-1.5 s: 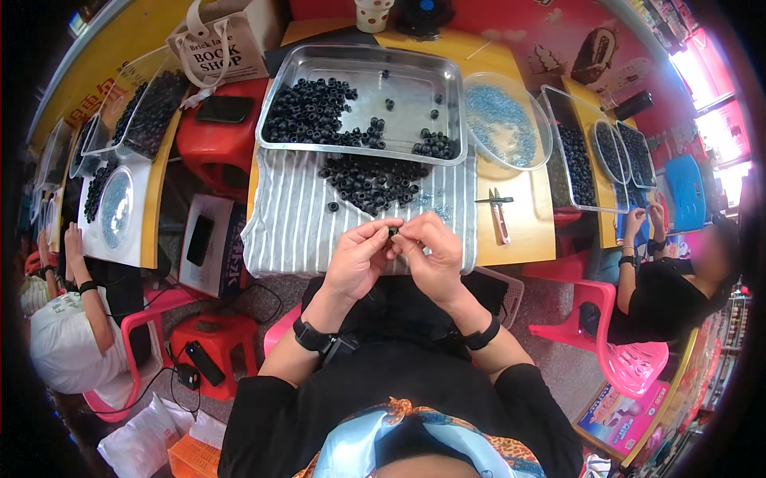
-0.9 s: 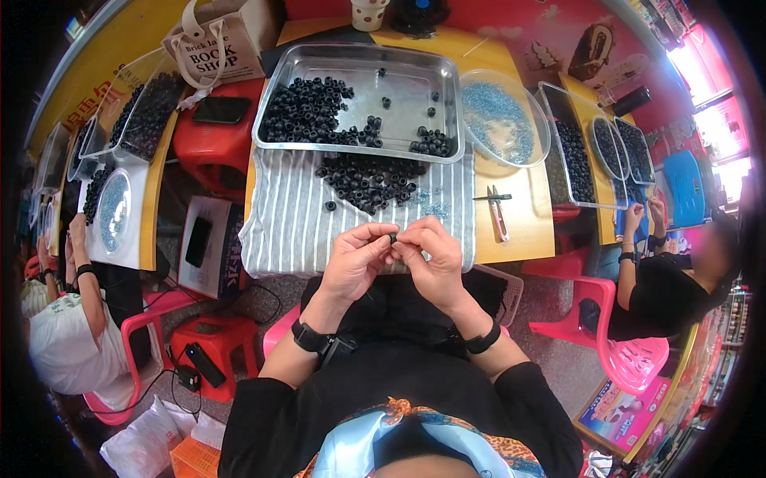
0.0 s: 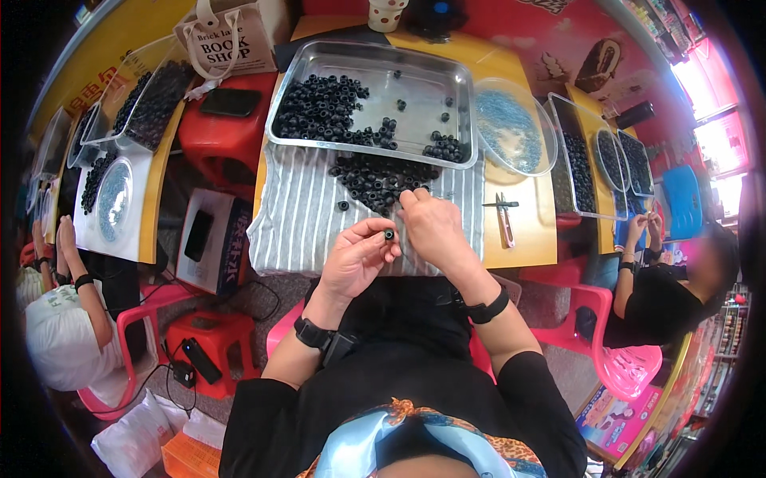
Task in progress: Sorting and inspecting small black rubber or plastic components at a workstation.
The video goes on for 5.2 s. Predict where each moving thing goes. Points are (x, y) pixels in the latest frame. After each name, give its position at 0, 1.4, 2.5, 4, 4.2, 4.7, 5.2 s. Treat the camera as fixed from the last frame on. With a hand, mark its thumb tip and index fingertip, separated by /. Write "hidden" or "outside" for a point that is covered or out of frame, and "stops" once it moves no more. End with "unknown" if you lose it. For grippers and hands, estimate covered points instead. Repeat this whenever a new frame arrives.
small black ring component: (389, 234) (395, 235) (398, 249) hidden hidden hidden hidden
small black ring component: (343, 206) (343, 206) (343, 206) (397, 232) (397, 233) (395, 236) (394, 240)
left hand: (380, 234)/(392, 224) (385, 234)/(396, 224) (389, 247)/(397, 219) (391, 233)/(399, 221) (395, 237)/(400, 225) (394, 239)/(399, 227) (392, 243)/(398, 232)
right hand: (406, 214)/(408, 208) (406, 248)/(408, 243) (397, 260)/(396, 249) (408, 236)/(409, 230) (409, 235)/(410, 232) (410, 242)/(407, 235) (409, 251)/(408, 247)

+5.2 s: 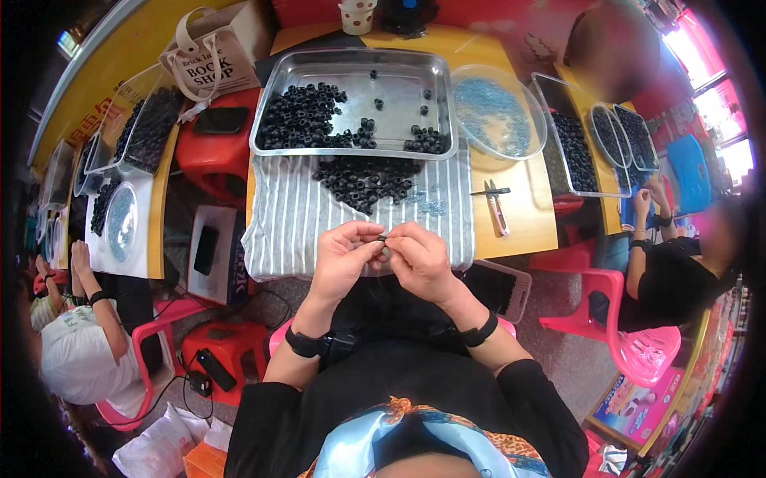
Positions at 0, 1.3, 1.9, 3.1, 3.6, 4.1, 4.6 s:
right hand: (395, 248)/(392, 244) (424, 216)/(420, 213) (448, 207)/(448, 202) (398, 227)/(396, 222) (391, 240)/(389, 236) (387, 248)/(389, 242) (385, 255)/(383, 236)

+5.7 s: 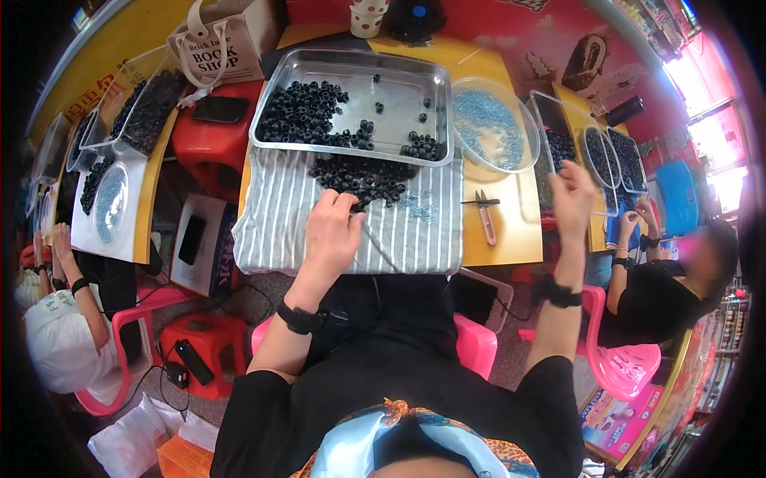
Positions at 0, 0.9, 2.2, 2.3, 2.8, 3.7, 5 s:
small black ring component: hidden (346, 215) (388, 243) (387, 244) (382, 240) (373, 231) hidden
left hand: (360, 213)/(356, 203) (360, 214)/(357, 206) (382, 245)/(391, 238) (382, 246)/(390, 240) unknown
right hand: (547, 177)/(555, 168) (428, 231)/(432, 229) (394, 250)/(396, 247) (392, 251)/(394, 247) (392, 208)/(398, 209) (378, 240)/(383, 237) (563, 170)/(571, 157)

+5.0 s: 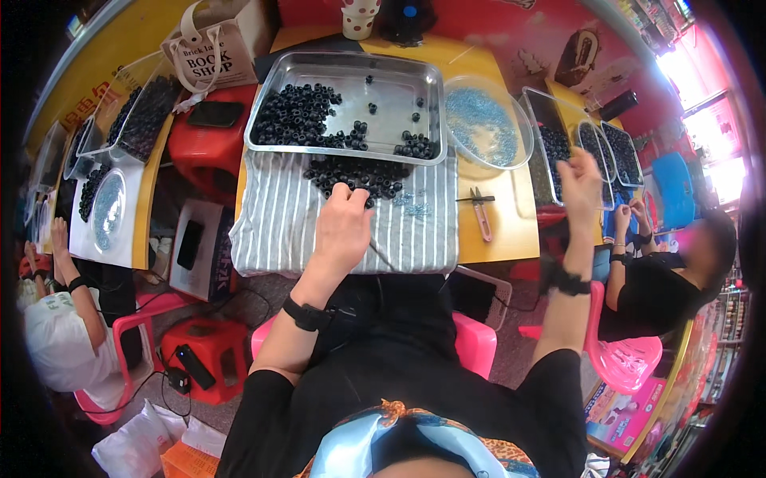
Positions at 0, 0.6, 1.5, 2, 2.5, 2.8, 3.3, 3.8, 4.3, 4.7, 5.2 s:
small black ring component: hidden (380, 219) (378, 224) (379, 229) (351, 228) (345, 220) (339, 218) (358, 222) (366, 227) (369, 229) (369, 250)
tiny black cap insert: hidden hidden hidden hidden hidden hidden (358, 206) (391, 227) (369, 228) (370, 229) (369, 250)
left hand: (369, 209)/(367, 195) (381, 228)/(380, 213) (373, 231)/(381, 218) (373, 232)/(383, 224) (343, 225)/(357, 219) (334, 220)/(348, 213) (327, 214)/(340, 211) (345, 216)/(360, 213) (354, 221)/(368, 216) (361, 226)/(372, 218) (364, 243)/(377, 211)
right hand: (557, 165)/(565, 152) (430, 218)/(434, 212) (401, 229)/(399, 224) (391, 234)/(383, 223) (380, 223)/(378, 214) (357, 209)/(363, 208) (357, 208)/(366, 204) (392, 233)/(397, 228) (372, 235)/(377, 233) (374, 237)/(378, 233) (371, 262)/(370, 249)

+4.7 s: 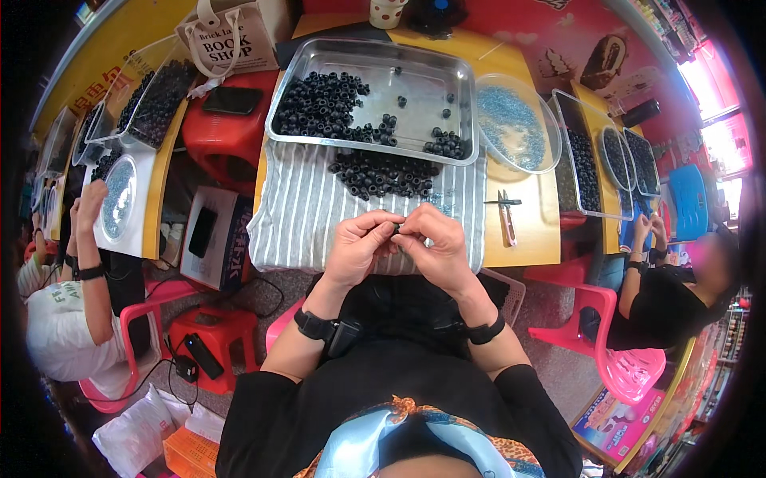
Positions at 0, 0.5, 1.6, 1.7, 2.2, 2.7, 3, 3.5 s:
small black ring component: (395, 228) (396, 251) hidden hidden hidden hidden hidden hidden
small black ring component: hidden hidden hidden hidden (384, 201) (406, 224) (403, 241) (396, 248)
tiny black cap insert: (396, 228) (396, 251) hidden hidden hidden hidden hidden hidden
left hand: (387, 224)/(398, 217) (391, 243)/(405, 209) (378, 196)/(381, 185) (379, 195)/(384, 182) (393, 202)/(390, 194) (398, 227)/(404, 215) (398, 240)/(404, 232) (390, 250)/(395, 240)
right hand: (400, 237)/(405, 234) (397, 263)/(397, 250) (493, 205)/(496, 197) (464, 219)/(466, 210) (459, 212)/(459, 205) (429, 233)/(431, 227) (411, 249)/(414, 246) (398, 252)/(402, 247)

